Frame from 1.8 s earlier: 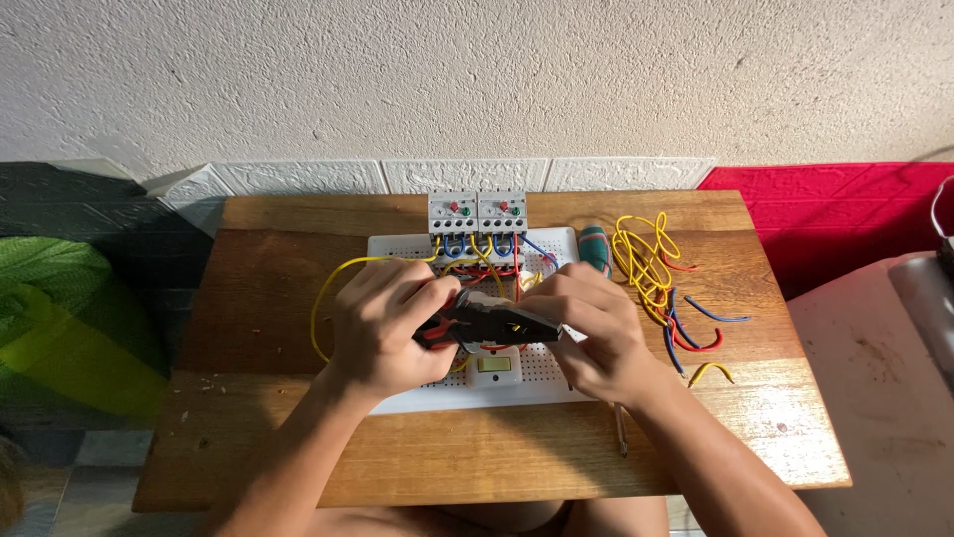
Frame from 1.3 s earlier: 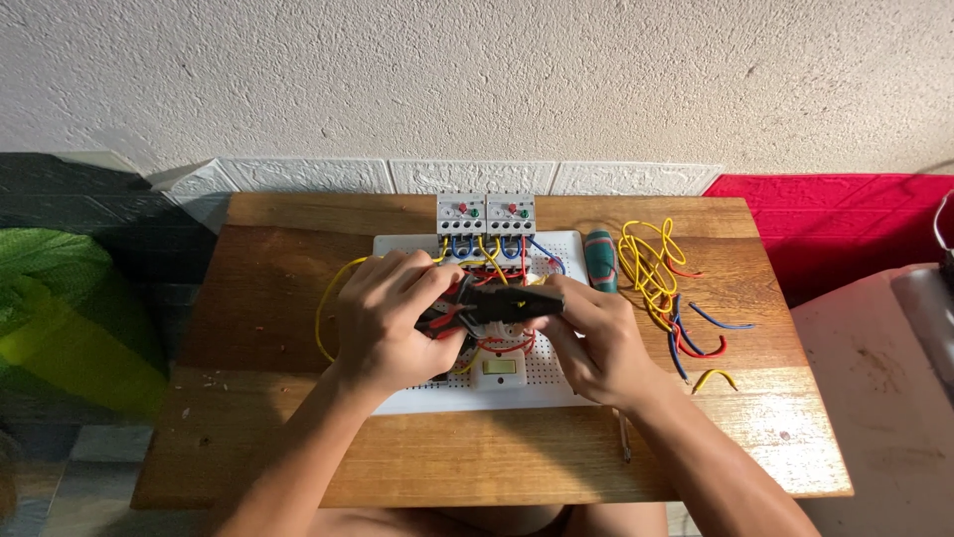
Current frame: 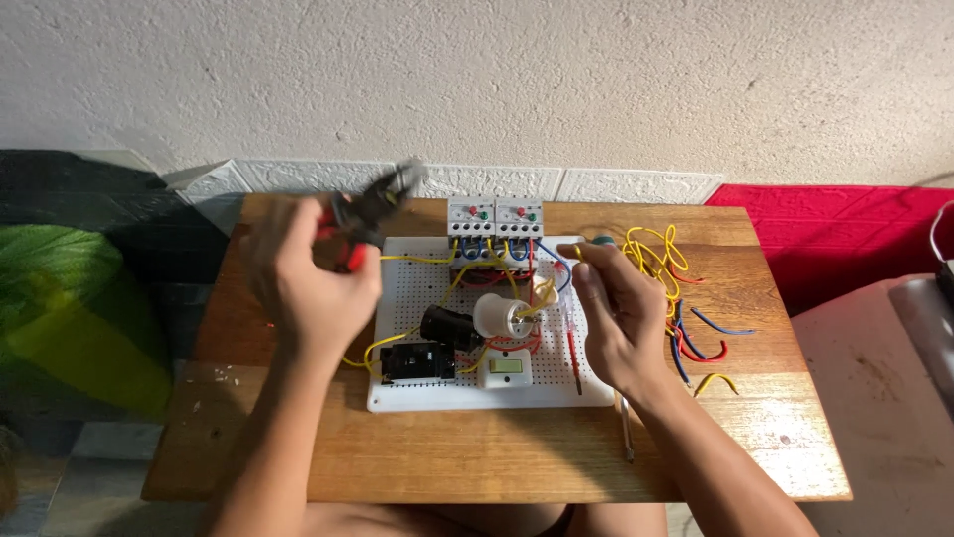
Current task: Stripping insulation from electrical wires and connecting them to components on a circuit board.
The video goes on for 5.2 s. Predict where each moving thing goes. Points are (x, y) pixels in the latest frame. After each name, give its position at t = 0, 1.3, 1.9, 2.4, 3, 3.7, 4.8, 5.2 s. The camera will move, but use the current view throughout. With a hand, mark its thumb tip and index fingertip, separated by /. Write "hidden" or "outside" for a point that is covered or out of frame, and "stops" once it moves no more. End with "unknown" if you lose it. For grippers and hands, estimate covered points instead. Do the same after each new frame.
red and black pliers: (359, 218) (346, 211) (440, 261) (459, 267) (459, 272) (462, 274) (464, 284) (449, 297)
short yellow wire: (578, 252) (585, 241) (597, 261) (566, 267) (561, 269) (560, 270) (557, 279) (541, 296)
left hand: (340, 238)/(334, 213) (359, 241)/(350, 246) (423, 270)/(401, 291) (451, 278)/(427, 285) (453, 280)/(430, 290) (453, 286)/(436, 287) (450, 286)/(430, 305) (430, 299)/(406, 315)
right hand: (584, 265)/(557, 255) (590, 249)/(570, 235) (573, 251)/(566, 248) (581, 256)/(560, 265) (575, 265)/(561, 291) (570, 273)/(560, 302) (569, 278)/(555, 284) (555, 293)/(543, 299)

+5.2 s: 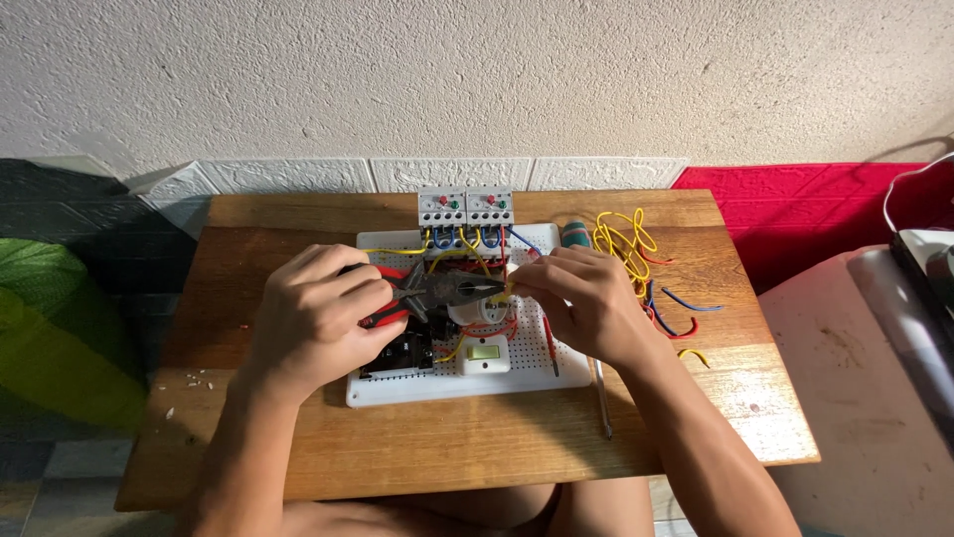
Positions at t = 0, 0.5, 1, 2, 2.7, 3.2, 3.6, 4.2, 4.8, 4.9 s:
red and black pliers: (417, 291) (415, 265) (432, 268) (419, 295) (428, 274) (430, 273) (429, 282) (416, 300) (419, 275) (421, 277)
short yellow wire: (508, 285) (526, 263) (527, 265) (513, 283) (525, 272) (524, 271) (522, 275) (512, 286) (518, 270) (520, 271)
left hand: (399, 294)/(374, 310) (405, 269)/(383, 288) (410, 270)/(401, 290) (416, 307)/(384, 316) (409, 281)/(398, 300) (407, 278)/(400, 302) (407, 283)/(398, 309) (417, 313)/(377, 328) (405, 282)/(389, 304) (409, 283)/(394, 304)
right hand: (521, 281)/(510, 287) (536, 268)/(527, 284) (533, 267)/(538, 299) (530, 280)/(520, 282) (541, 272)/(541, 300) (538, 272)/(532, 291) (536, 276)/(526, 281) (528, 289)/(519, 288) (535, 267)/(517, 270) (536, 267)/(517, 272)

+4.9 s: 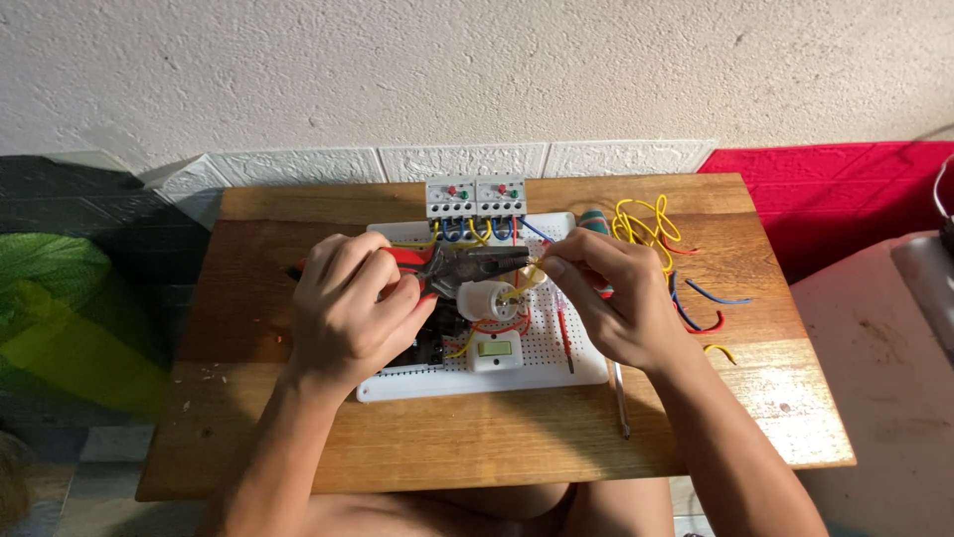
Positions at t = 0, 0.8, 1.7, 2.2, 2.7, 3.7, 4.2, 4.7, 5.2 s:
red and black pliers: (432, 268) (437, 270) (435, 285) (415, 326) (414, 277) (434, 288) (435, 291) (418, 303) (414, 336)
short yellow wire: (535, 263) (537, 263) (532, 269) (514, 315) (541, 273) (535, 277) (533, 278) (522, 296) (513, 317)
left hand: (420, 275)/(405, 296) (421, 275)/(408, 296) (425, 289)/(404, 310) (412, 366)/(376, 357) (402, 288)/(385, 305) (423, 292)/(408, 311) (406, 294)/(403, 320) (410, 304)/(389, 327) (418, 371)/(378, 369)
right hand: (552, 258)/(532, 264) (553, 262)/(543, 275) (545, 272)/(532, 270) (528, 313)/(518, 321) (555, 262)/(546, 285) (546, 271)/(537, 295) (543, 268)/(536, 293) (535, 295)/(527, 300) (520, 313)/(516, 317)

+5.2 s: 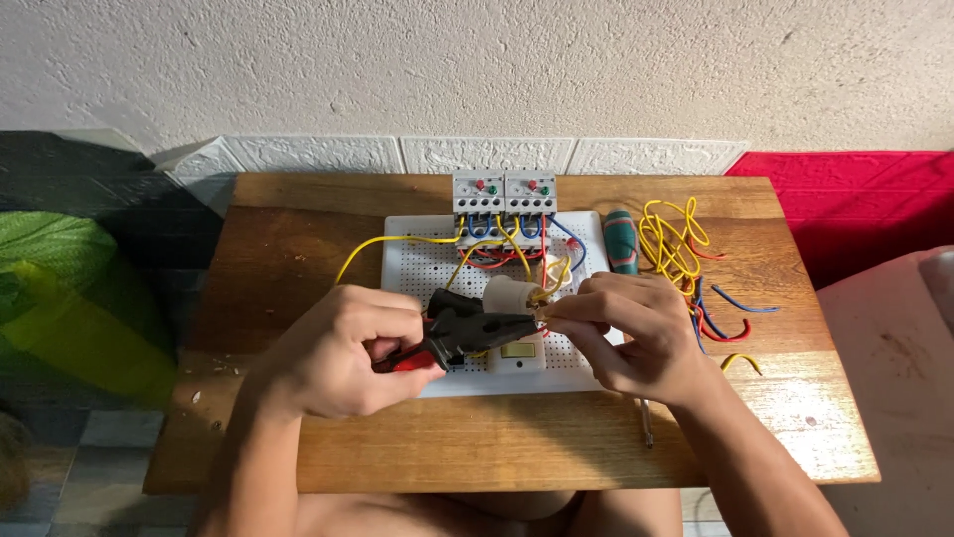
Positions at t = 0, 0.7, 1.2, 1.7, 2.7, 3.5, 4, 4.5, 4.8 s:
red and black pliers: (432, 337) (457, 288) (461, 288) (465, 288) (431, 322) (444, 280) (452, 285) (459, 287) (460, 288)
short yellow wire: (540, 322) (560, 275) (562, 277) (562, 274) (534, 315) (560, 271) stops
left hand: (435, 374)/(395, 371) (433, 296)/(425, 315) (434, 293)/(430, 314) (425, 285)/(428, 319) (433, 359)/(390, 350) (430, 288)/(419, 304) (436, 293)/(427, 308) (436, 291)/(430, 314) (433, 295)/(432, 317)
right hand: (547, 318)/(543, 323) (572, 271)/(568, 293) (571, 276)/(567, 299) (573, 274)/(568, 299) (550, 310)/(533, 318) (569, 267)/(561, 294) stops

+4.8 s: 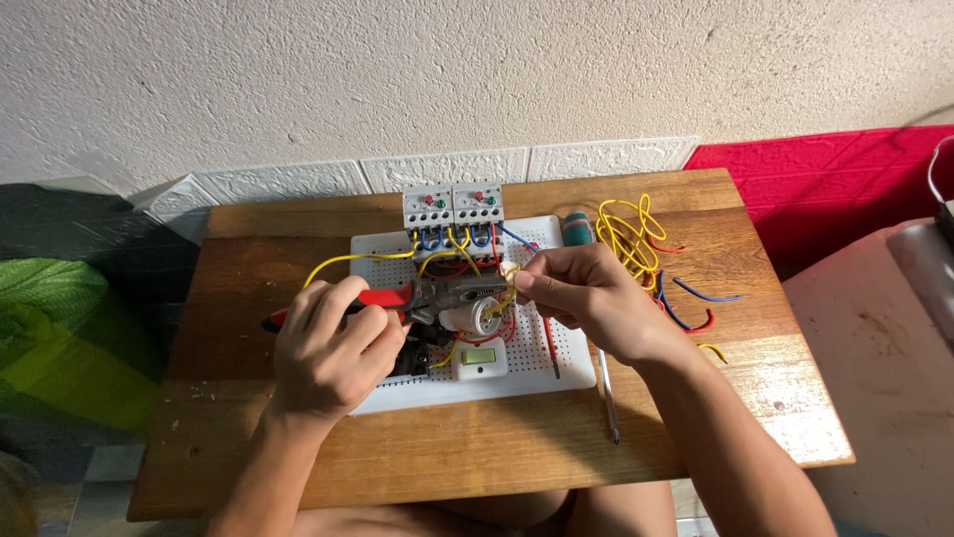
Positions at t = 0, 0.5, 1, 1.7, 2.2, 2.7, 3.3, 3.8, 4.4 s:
red and black pliers: (413, 301) (413, 302) (402, 321) (378, 371) (388, 318) (403, 310) (402, 320) (386, 361) (378, 360)
short yellow wire: (511, 279) (508, 282) (497, 301) (470, 357) (503, 298) (503, 293) (502, 303) hidden hidden
left hand: (385, 310)/(388, 331) (384, 310)/(384, 336) (392, 322)/(369, 350) (378, 413)/(329, 398) (394, 330)/(353, 348) (394, 315)/(377, 338) (395, 325)/(375, 354) (388, 387)/(339, 389) (382, 395)/(346, 389)
right hand: (520, 276)/(516, 305) (517, 282)/(513, 302) (508, 300)/(498, 306) (479, 353)/(470, 355) (520, 292)/(507, 306) (515, 285)/(516, 312) (509, 306)/(513, 324) (491, 346)/(481, 360) (503, 324)/(495, 341)

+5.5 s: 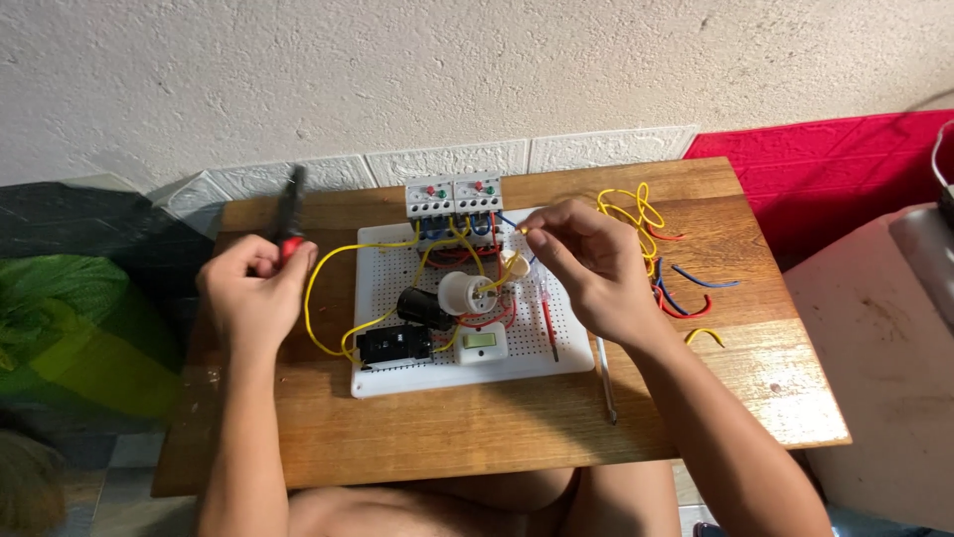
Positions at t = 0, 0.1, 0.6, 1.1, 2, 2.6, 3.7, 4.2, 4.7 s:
red and black pliers: (286, 233) (260, 227) (349, 188) (286, 190) (301, 210) (274, 179) (222, 177) (407, 241) (418, 238)
short yellow wire: (523, 231) (520, 223) (514, 213) (550, 205) (556, 185) (557, 185) (552, 142) (494, 219) hidden
left hand: (304, 253)/(287, 266) (286, 239)/(265, 263) (361, 191)/(353, 200) (303, 197)/(280, 232) (320, 227)/(289, 241) (300, 184)/(278, 220) (241, 186)/(255, 183) (417, 256)/(400, 271) (430, 263)/(404, 277)
right hand: (528, 229)/(518, 229) (523, 224)/(518, 219) (517, 227)/(517, 216) (557, 201)/(558, 188) (544, 202)/(557, 178) (547, 201)/(558, 192) (523, 181)/(522, 123) (491, 232)/(465, 221) (491, 234)/(471, 239)

